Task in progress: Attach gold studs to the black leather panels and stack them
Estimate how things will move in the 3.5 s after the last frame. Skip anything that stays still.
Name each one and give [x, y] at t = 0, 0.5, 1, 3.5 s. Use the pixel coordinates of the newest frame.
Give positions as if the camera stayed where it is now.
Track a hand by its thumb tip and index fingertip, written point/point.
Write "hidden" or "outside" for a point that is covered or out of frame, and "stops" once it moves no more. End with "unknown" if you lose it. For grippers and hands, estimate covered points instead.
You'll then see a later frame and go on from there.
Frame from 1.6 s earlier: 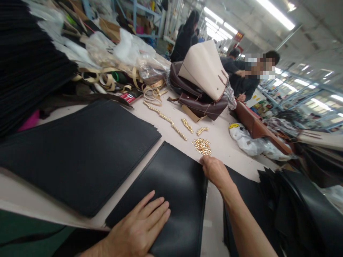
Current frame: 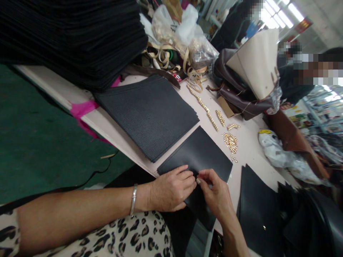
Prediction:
black leather panel: [197, 173] [198, 175] [189, 174] [249, 171]
strip of gold studs: [212, 121] [212, 121] [212, 121] [220, 118]
left hand: [187, 205]/[197, 185] [188, 203]/[198, 185] [189, 194]/[198, 185] [223, 117]/[223, 116]
right hand: [201, 179]/[198, 176] [200, 178]/[197, 174] [199, 177]/[195, 170] [215, 126]/[216, 124]

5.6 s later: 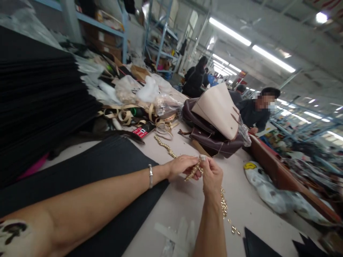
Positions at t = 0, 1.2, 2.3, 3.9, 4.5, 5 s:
black leather panel: [91, 182] [91, 182] [91, 182] [91, 182] [91, 182] [112, 242]
strip of gold studs: [193, 171] [186, 169] [186, 170] [158, 178] hidden hidden
left hand: [204, 158]/[203, 169] [201, 166]/[203, 164] unknown

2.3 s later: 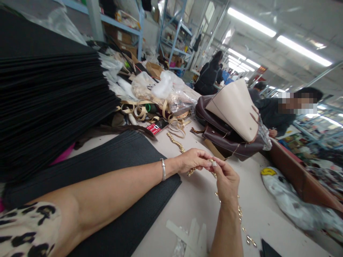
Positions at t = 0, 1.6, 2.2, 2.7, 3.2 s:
black leather panel: [110, 178] [110, 178] [110, 178] outside outside
strip of gold studs: [197, 168] [172, 175] outside hidden hidden

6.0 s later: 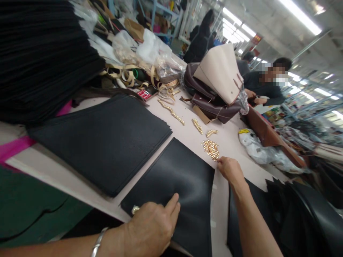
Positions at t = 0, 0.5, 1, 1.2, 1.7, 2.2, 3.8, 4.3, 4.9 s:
black leather panel: [177, 193] [177, 193] [178, 189] [178, 189] [181, 191] [183, 190] [264, 239] [264, 239] hidden
strip of gold studs: [136, 210] [125, 209] [127, 211] [127, 211] [128, 213] [128, 217] [153, 222] [97, 228] outside
small gold stud: hidden hidden [186, 197] [176, 202] [177, 202] [178, 200] outside hidden hidden
left hand: [166, 234]/[179, 207] [164, 245]/[172, 210] [167, 243]/[172, 209] [166, 243]/[171, 210] [166, 240]/[171, 211] [165, 232]/[172, 211] [160, 218]/[165, 217] [128, 219]/[144, 207] [30, 183]/[54, 170]
right hand: [221, 163]/[217, 162] [220, 162]/[221, 161] [187, 196]/[186, 193] [177, 203]/[175, 202] [176, 200]/[176, 204] [178, 200]/[179, 199] [266, 238]/[265, 223] [130, 232]/[127, 225] [115, 134]/[117, 133]

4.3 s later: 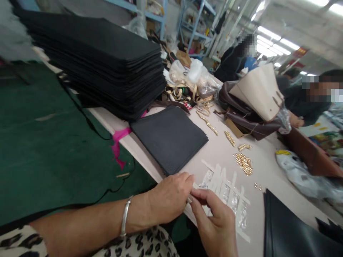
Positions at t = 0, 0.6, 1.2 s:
black leather panel: [169, 138] [169, 138] [171, 147]
strip of gold studs: [166, 193] [124, 178] [140, 155]
left hand: [183, 195]/[193, 191] [140, 153]/[142, 150] [156, 149]/[157, 145]
right hand: [193, 200]/[189, 195] [175, 133]/[173, 132] [174, 146]/[175, 147]

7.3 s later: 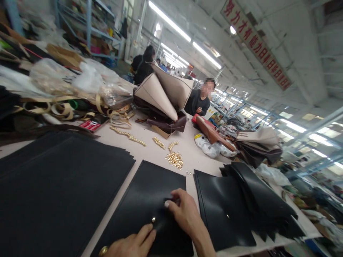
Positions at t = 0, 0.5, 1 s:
black leather panel: [147, 213] [161, 209] [225, 217]
small gold stud: [154, 220] [163, 218] [236, 230]
right hand: [171, 206]/[172, 198] [192, 203]/[189, 190] [227, 209]/[225, 202]

